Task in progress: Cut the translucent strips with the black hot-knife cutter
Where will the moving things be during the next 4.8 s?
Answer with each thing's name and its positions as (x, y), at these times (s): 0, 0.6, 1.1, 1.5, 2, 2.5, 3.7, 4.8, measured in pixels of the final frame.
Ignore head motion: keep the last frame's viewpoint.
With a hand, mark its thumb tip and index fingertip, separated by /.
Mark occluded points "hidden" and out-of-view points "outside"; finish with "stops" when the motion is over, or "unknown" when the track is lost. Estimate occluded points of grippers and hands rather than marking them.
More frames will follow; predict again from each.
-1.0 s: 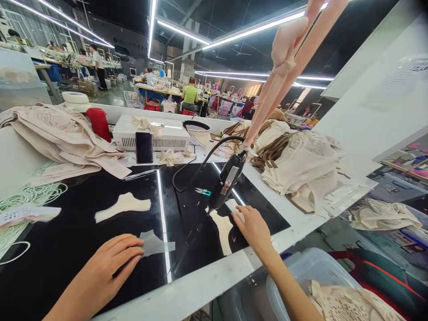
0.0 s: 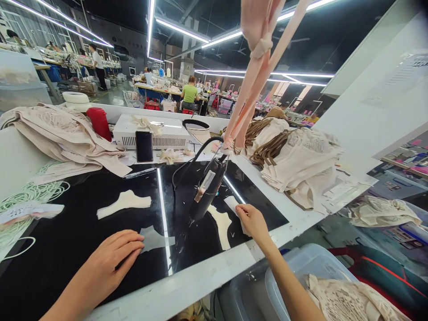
translucent white T-shaped strip: (233, 204) (233, 204) (233, 204) (246, 214) (254, 217) (273, 215) (124, 298) (73, 312)
left hand: (139, 256)/(144, 246) (140, 255)/(145, 244) (140, 255)/(144, 245) (140, 256)/(144, 245) (139, 255)/(143, 244) (138, 252)/(144, 242) (151, 286)/(145, 293) (110, 283)/(103, 295)
right hand: (233, 209)/(236, 206) (246, 218)/(243, 218) (245, 223)/(241, 228) (248, 222)/(244, 227) (258, 213)/(254, 215) (267, 208)/(259, 210) (164, 264)/(166, 275) (155, 300)/(159, 311)

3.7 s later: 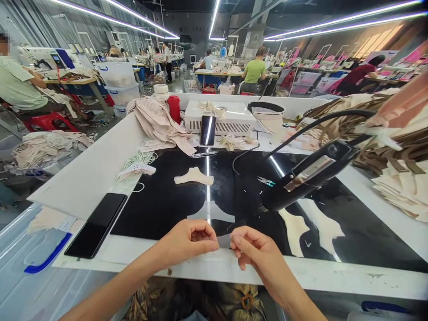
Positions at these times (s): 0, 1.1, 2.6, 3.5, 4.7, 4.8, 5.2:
black hot-knife cutter: (309, 175) (309, 175) (309, 175) (309, 175) (309, 175) (309, 175) (302, 167)
translucent T-shaped strip: (210, 212) (210, 212) (213, 212) (211, 213) (221, 219) stops
translucent white T-shaped strip: (224, 242) (184, 234) (210, 205) (210, 209) (221, 218) stops
left hand: (220, 245)/(213, 248) (192, 228)/(185, 234) (206, 210)/(204, 209) (203, 211)/(201, 216) (218, 221)/(216, 217) (220, 224)/(218, 220) (220, 226)/(218, 222)
right hand: (233, 234)/(231, 244) (227, 258)/(225, 268) (222, 210)/(216, 211) (219, 211)/(214, 210) unknown

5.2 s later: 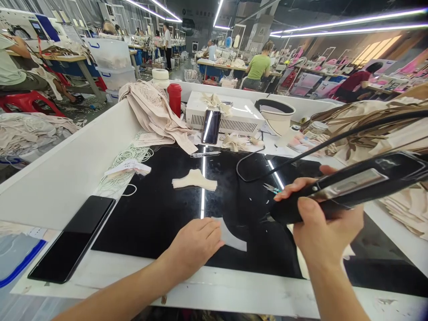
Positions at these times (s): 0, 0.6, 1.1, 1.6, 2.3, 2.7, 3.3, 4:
black hot-knife cutter: (344, 189) (284, 188) (279, 188) (271, 187) (354, 224) (344, 225) (361, 235) (253, 214)
translucent T-shaped strip: (225, 233) (225, 233) (225, 233) (225, 233) (225, 233) (225, 233) (225, 233) (201, 237)
translucent white T-shaped strip: (225, 232) (225, 232) (225, 232) (225, 232) (225, 232) (225, 232) (225, 232) (201, 238)
left hand: (224, 241)/(220, 235) (224, 241)/(222, 234) (224, 239)/(220, 236) (225, 240)/(219, 236) (224, 244)/(224, 234) (224, 243)/(224, 235) (218, 239)/(224, 231) (190, 245)/(191, 238)
right hand: (298, 193)/(322, 170) (253, 192)/(268, 179) (250, 192)/(262, 178) (242, 190)/(256, 177) (302, 223)/(315, 205) (298, 221)/(311, 206) (306, 230)/(315, 208) (222, 216)/(235, 195)

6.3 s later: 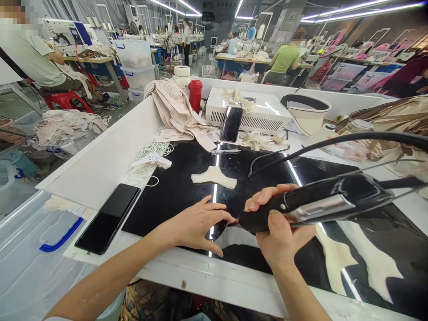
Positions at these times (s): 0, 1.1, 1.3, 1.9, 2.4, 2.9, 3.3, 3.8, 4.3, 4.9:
black hot-knife cutter: (313, 204) (310, 227) (302, 227) (363, 223) (330, 214) (311, 207) (310, 212) (322, 233) (338, 235) (363, 221)
translucent T-shaped strip: (233, 236) (226, 236) (225, 236) (226, 226) (223, 224) (220, 223) (221, 225) (222, 227) (224, 226) (232, 226)
translucent white T-shaped strip: (233, 236) (226, 236) (225, 236) (226, 226) (223, 224) (220, 223) (221, 225) (222, 227) (224, 226) (232, 226)
left hand: (225, 256)/(235, 225) (224, 262)/(236, 224) (224, 261)/(237, 226) (209, 222)/(209, 225) (225, 257)/(234, 229) (217, 260)/(232, 227) (218, 260)/(233, 229) (217, 259)/(236, 229) (219, 255)/(233, 225) (218, 255)/(231, 242)
right hand: (267, 207)/(280, 187) (263, 229)/(272, 206) (256, 228)/(266, 209) (310, 220)/(321, 201) (282, 211)/(300, 195) (263, 209)/(281, 194) (263, 214)/(280, 198) (269, 231)/(279, 211) (276, 235)/(289, 215) (307, 215)/(326, 203)

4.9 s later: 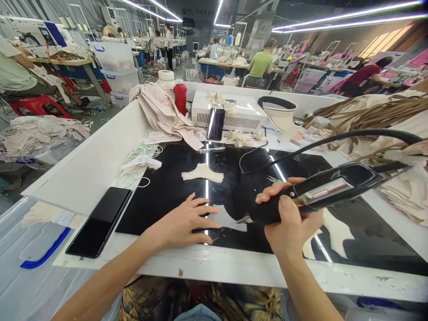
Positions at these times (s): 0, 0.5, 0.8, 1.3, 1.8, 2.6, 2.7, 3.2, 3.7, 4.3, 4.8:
black hot-knife cutter: (313, 192) (286, 198) (290, 195) (292, 199) (283, 206) (325, 205) (325, 206) (317, 208) (331, 209) (317, 208) (378, 172)
translucent T-shaped strip: (222, 217) (221, 216) (222, 218) (223, 218) (221, 218) (229, 226) (230, 227) (228, 227) (231, 227) (227, 227) (224, 226)
translucent white T-shaped strip: (222, 217) (221, 216) (222, 218) (223, 218) (221, 218) (229, 226) (230, 227) (228, 227) (231, 227) (227, 227) (224, 226)
left hand: (211, 243)/(222, 230) (211, 241)/(222, 231) (209, 222)/(222, 223) (210, 239)/(223, 229) (211, 244)/(223, 229) (226, 247)/(236, 234) (225, 246)/(236, 236) (225, 246)/(235, 239) (224, 246)/(235, 240) (223, 245)/(235, 239) (216, 218)/(215, 218)
right hand: (276, 193)/(290, 182) (253, 198)/(265, 186) (257, 200)/(267, 186) (258, 204)/(268, 188) (249, 210)/(259, 193) (286, 206)/(298, 192) (284, 207)/(296, 193) (278, 206)/(290, 195) (288, 206)/(302, 196) (277, 205)/(289, 196) (312, 222)/(360, 212)

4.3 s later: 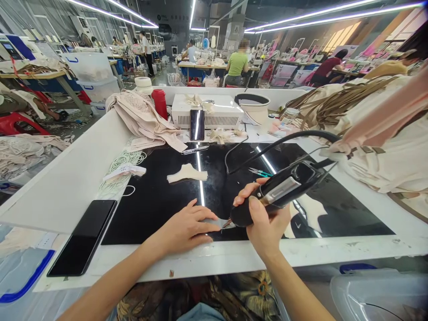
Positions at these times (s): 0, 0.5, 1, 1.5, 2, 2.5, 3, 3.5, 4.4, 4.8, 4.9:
black hot-knife cutter: (278, 191) (323, 151) stops
translucent T-shaped strip: (215, 223) (212, 222) (200, 210) (189, 173) (188, 173) stops
translucent white T-shaped strip: (215, 223) (212, 222) (200, 210) (189, 173) (188, 173) stops
translucent T-shaped strip: hidden hidden hidden hidden hidden hidden (282, 208) (282, 208) (299, 194) (331, 188) (339, 194)
left hand: (212, 241)/(222, 233) (203, 216)/(203, 216) (197, 202)/(195, 207) (183, 171)/(183, 168) (182, 173)/(182, 175) (181, 172)/(182, 175) (204, 185)/(205, 187) (261, 226)/(264, 230) (278, 236)/(283, 222) (284, 240)/(281, 219) (284, 238)/(282, 219)
right hand: (248, 194)/(258, 184) (279, 204)/(313, 190) (213, 212)/(210, 215) (196, 172)/(195, 176) (195, 173)/(194, 177) (196, 178)/(193, 176) (288, 222)/(282, 220) (290, 224)/(283, 227) (311, 190)/(307, 197) (354, 180)/(340, 185) (377, 184)/(354, 190)

